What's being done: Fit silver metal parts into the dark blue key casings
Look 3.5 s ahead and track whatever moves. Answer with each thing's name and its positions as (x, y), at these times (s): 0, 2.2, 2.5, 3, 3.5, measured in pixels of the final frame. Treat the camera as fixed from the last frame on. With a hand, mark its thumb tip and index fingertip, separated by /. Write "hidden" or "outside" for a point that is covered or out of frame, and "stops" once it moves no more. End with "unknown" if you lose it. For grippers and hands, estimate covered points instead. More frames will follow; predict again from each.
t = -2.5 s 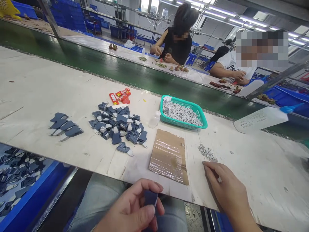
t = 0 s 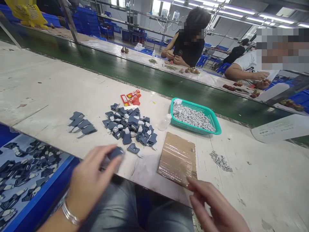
dark blue key casing: (115, 153) (96, 137) stops
dark blue key casing: (133, 149) (166, 199) (164, 196) (167, 194) (161, 198)
small silver metal part: hidden hidden (186, 167) (182, 187) (178, 195)
left hand: (119, 159)/(116, 148) (173, 207)/(166, 190) (168, 208)/(164, 185) (165, 206)/(168, 182) (174, 213)/(165, 194)
right hand: (198, 196)/(193, 181) (216, 177)/(213, 179) (191, 168)/(186, 171) (189, 191)/(183, 188) (187, 201)/(180, 200)

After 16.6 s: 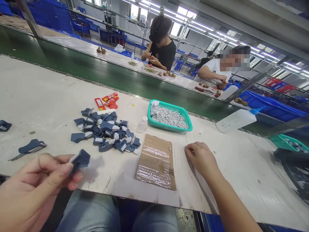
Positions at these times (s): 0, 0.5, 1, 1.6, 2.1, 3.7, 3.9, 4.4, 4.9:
dark blue key casing: hidden hidden hidden (130, 203) (129, 206) (123, 207) (86, 170) (50, 149) (50, 149)
dark blue key casing: hidden hidden hidden hidden hidden hidden hidden (105, 146) (119, 180)
right hand: (187, 148)/(186, 151) (187, 170)/(184, 171) (185, 174)/(181, 171) (188, 175)/(182, 172) (179, 172)/(178, 173) unknown

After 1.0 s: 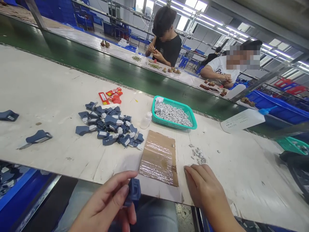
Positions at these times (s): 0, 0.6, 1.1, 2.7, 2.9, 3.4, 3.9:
dark blue key casing: hidden (136, 195) (135, 198) (128, 199) (92, 161) (57, 139) (57, 139)
dark blue key casing: hidden hidden hidden hidden hidden (110, 139) (124, 172)

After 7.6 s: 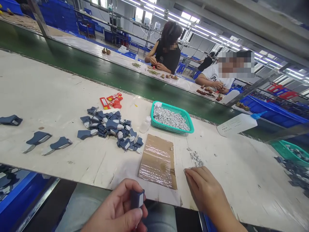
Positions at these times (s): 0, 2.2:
dark blue key casing: (138, 199) (129, 200)
left hand: (142, 206)/(141, 192) (129, 200)/(132, 187)

